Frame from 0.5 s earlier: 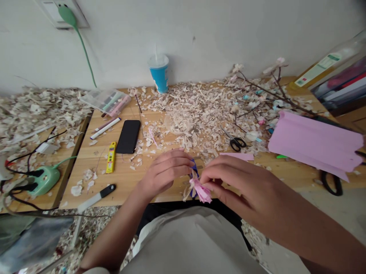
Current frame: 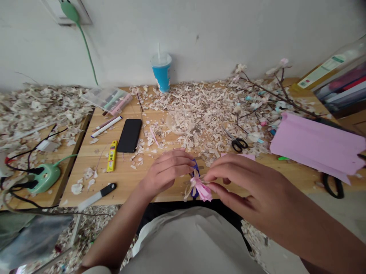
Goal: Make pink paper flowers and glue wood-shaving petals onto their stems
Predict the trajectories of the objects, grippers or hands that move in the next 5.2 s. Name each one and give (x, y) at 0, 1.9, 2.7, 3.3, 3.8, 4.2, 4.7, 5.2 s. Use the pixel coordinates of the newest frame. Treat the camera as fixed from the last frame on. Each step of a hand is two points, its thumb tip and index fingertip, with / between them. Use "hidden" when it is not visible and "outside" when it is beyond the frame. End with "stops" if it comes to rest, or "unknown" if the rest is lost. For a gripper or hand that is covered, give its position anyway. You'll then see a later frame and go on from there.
pink paper flower on a twig stem: (201, 189) (161, 146) (187, 143) (188, 145) (188, 148) (188, 149) (190, 151) (185, 154)
wood-shaving petal: (201, 177) hidden (194, 148) (192, 153) (190, 154) hidden hidden hidden
left hand: (183, 173)/(197, 173) (151, 150)/(158, 148) (179, 157)/(180, 154) (180, 159)/(180, 155) (180, 161)/(181, 157) (178, 161)/(179, 158) (179, 163)/(180, 160) (175, 165)/(176, 160)

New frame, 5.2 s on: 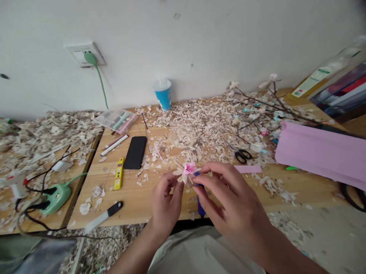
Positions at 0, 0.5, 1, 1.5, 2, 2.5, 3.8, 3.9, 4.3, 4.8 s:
right hand: (201, 189)/(193, 180) (206, 187)/(197, 180) (208, 186)/(200, 177) (205, 186)/(196, 177) (204, 188)/(194, 177) (202, 191)/(188, 181) (199, 187)/(198, 178) stops

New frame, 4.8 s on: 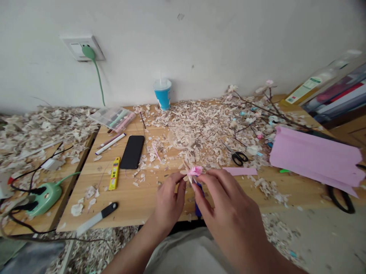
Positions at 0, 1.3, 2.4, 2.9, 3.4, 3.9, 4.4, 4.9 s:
pink paper flower on a twig stem: (194, 172) (199, 169) (201, 169) (202, 171) (202, 172) (206, 174) stops
left hand: (181, 181)/(186, 175) (185, 181)/(189, 176) (187, 182)/(191, 175) (189, 183)/(193, 177) (190, 182)/(193, 178) stops
right hand: (199, 187)/(198, 181) (207, 182)/(199, 174) (207, 183)/(199, 176) (215, 187)/(205, 180) (216, 188)/(209, 180) (213, 191)/(205, 179) (217, 189)/(207, 180) (222, 190)/(216, 180)

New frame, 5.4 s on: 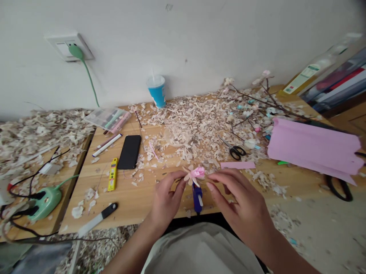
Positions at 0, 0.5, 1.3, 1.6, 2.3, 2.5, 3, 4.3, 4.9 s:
pink paper flower on a twig stem: (197, 174) (199, 184) (176, 154) (181, 154) (183, 155) (183, 155) (182, 155) (181, 155) (175, 150)
purple hot glue gun: (197, 196) (197, 196) (198, 197) (209, 182) (199, 174) (198, 175) (199, 175) (197, 175) (196, 182)
left hand: (184, 178)/(187, 175) (183, 180)/(189, 180) (168, 161)/(171, 157) (170, 159)/(174, 156) (170, 160)/(176, 157) (170, 160)/(176, 157) (169, 160)/(176, 157) (168, 158)/(175, 156) (164, 156)/(169, 153)
right hand: (213, 185)/(209, 179) (217, 188)/(214, 186) (194, 202)/(193, 194) (199, 188)/(198, 182) (194, 179)/(193, 177) (193, 180)/(193, 177) (193, 179)/(193, 177) (193, 180)/(195, 181) (194, 187)/(193, 180)

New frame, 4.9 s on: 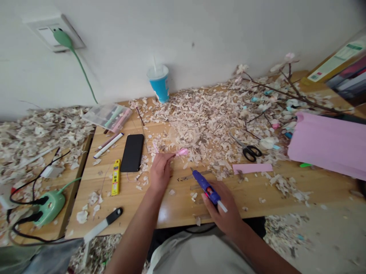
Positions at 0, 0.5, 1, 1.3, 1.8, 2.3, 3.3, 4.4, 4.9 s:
pink paper flower on a twig stem: (182, 152) (170, 147) (171, 148) (171, 148) (173, 148) (172, 148) (192, 160) (223, 172) (222, 175)
purple hot glue gun: (206, 189) (201, 201) stops
wood-shaving petal: hidden hidden hidden hidden hidden (187, 129) (225, 171) (238, 193) (226, 190)
left hand: (170, 159)/(175, 155) (162, 155)/(164, 153) (162, 156)/(164, 153) (162, 157)/(165, 152) (163, 157)/(166, 153) (164, 157)/(167, 153) (194, 173)/(190, 171) (222, 191)/(218, 187) (213, 191)/(215, 188)
right hand: (204, 193)/(204, 186) (225, 166)/(218, 158) (185, 139)/(183, 140) (185, 137)/(186, 139) (190, 131)/(187, 133) (189, 133)/(187, 134) (223, 180)/(221, 168) (254, 195)/(252, 206) (240, 198)/(232, 200)

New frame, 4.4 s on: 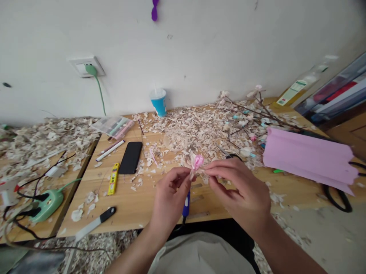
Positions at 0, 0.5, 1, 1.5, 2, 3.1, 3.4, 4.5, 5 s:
pink paper flower on a twig stem: (197, 163) (195, 163) (196, 165) (196, 164) (195, 163) (198, 166) (197, 166) (182, 202) (185, 208)
left hand: (195, 175)/(194, 174) (190, 177)/(192, 175) (187, 178)/(190, 174) (187, 177)/(189, 174) (187, 175)/(190, 172) (189, 178)/(192, 175) (188, 178)/(191, 175) (183, 194)/(185, 190) (185, 202)/(186, 190)
right hand: (212, 174)/(205, 175) (207, 180)/(196, 174) (204, 179)/(197, 172) (203, 175)/(198, 168) (202, 173)/(196, 167) (205, 177)/(198, 172) (210, 181)/(204, 175) (206, 211)/(203, 196) (201, 212)/(197, 209)

